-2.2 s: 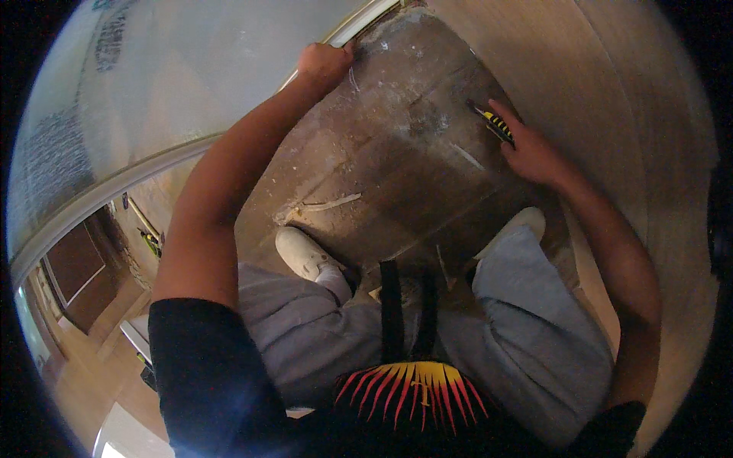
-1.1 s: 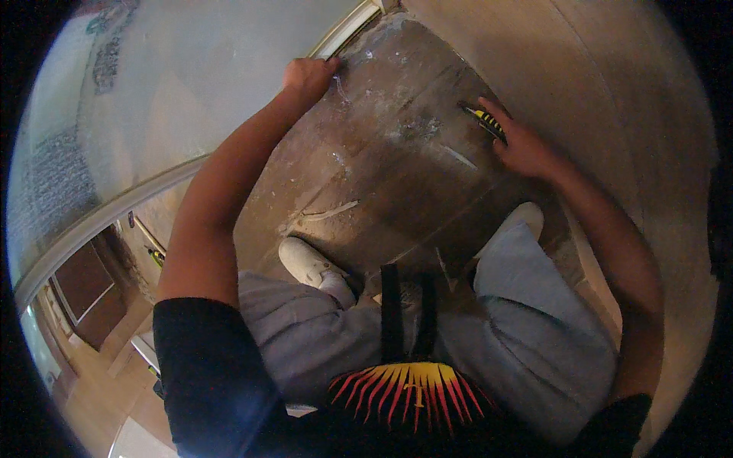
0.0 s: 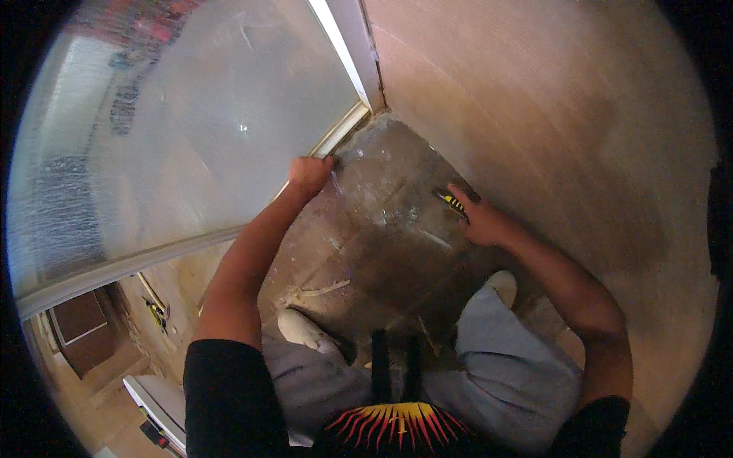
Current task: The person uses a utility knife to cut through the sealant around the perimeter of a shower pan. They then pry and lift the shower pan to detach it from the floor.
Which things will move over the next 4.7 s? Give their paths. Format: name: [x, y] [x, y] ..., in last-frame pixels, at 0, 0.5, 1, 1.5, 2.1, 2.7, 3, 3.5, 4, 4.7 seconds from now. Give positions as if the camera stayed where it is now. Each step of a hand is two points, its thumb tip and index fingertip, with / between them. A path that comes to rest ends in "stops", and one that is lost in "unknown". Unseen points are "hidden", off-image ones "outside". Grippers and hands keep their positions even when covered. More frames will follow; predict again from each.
left hand: [322, 171]/[325, 164] [331, 182]/[325, 177] [338, 171]/[334, 172] [331, 167]/[325, 165] [330, 167]/[325, 168] [324, 174]/[319, 168] [326, 166]/[333, 154] [312, 173]/[325, 153] [315, 164]/[314, 165] [321, 170]/[315, 173]

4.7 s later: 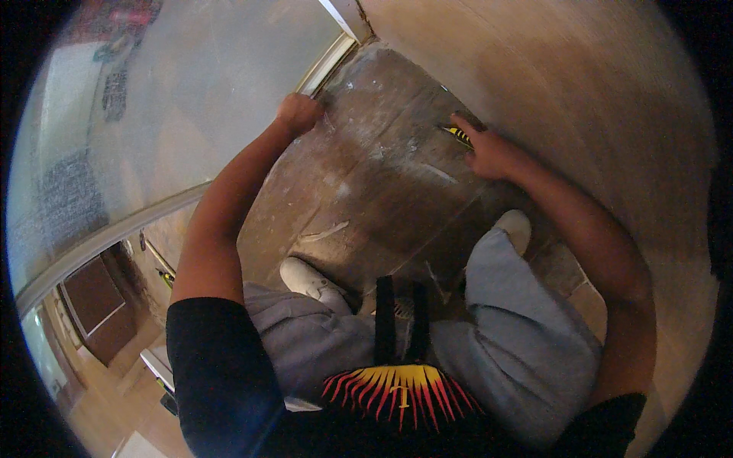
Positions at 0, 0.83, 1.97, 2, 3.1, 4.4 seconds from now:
left hand: [313, 114]/[306, 118] [315, 112]/[321, 103] [296, 128]/[300, 122] [295, 129]/[299, 122] [320, 116]/[317, 113] [289, 157]/[288, 149]

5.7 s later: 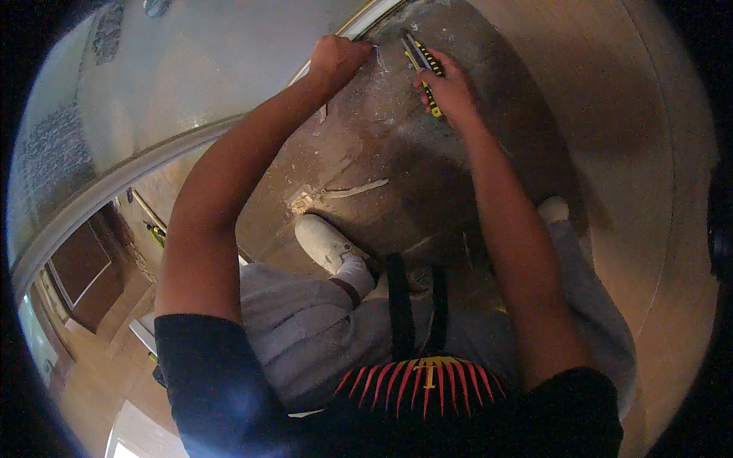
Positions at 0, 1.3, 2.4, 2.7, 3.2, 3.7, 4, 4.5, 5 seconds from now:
yellow and black utility knife: [425, 69] [397, 76] [370, 86] [355, 106] [402, 51] [420, 57] [369, 88] [405, 60] [393, 73]
left hand: [357, 57]/[357, 58] [389, 86]/[395, 68] [381, 117]/[384, 101] [380, 137]/[379, 123] [429, 89]/[425, 73] [447, 98]/[442, 82] [396, 122]/[392, 108] [434, 97]/[429, 84] [424, 107]/[419, 96]
right hand: [418, 73]/[424, 52] [387, 88]/[400, 58] [351, 104]/[365, 78] [346, 126]/[354, 99] [382, 86]/[389, 66] unknown

